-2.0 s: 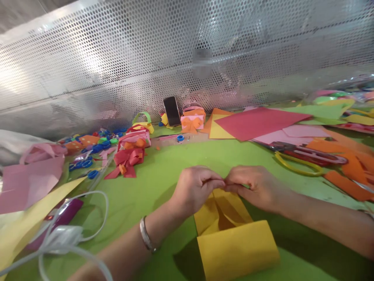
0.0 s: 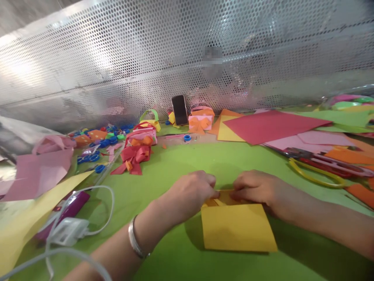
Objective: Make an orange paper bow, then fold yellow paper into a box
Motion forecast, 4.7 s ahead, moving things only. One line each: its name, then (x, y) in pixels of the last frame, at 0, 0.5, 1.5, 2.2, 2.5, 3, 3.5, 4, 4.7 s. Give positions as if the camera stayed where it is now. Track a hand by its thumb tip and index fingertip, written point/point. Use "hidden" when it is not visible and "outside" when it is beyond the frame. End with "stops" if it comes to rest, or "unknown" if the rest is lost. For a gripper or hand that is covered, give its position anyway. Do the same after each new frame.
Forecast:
folded yellow paper box: (237, 222) (230, 207) (227, 191) (223, 184) (231, 186) (237, 191) (238, 192) (236, 191) (234, 209)
left hand: (209, 201)/(212, 206) (220, 207)/(207, 166) (207, 162)/(216, 173) (226, 185)/(214, 163) (224, 188)/(219, 163) (226, 193)/(230, 177) (242, 189)/(235, 179) (240, 186)/(232, 182) (237, 195)/(234, 187)
right hand: (238, 198)/(230, 204) (240, 174)/(232, 178) (237, 196)/(220, 177) (237, 203)/(217, 183) (243, 181)/(232, 166) (239, 178)/(241, 180) (240, 180)/(242, 181) (242, 174)/(245, 182) (239, 187)/(241, 194)

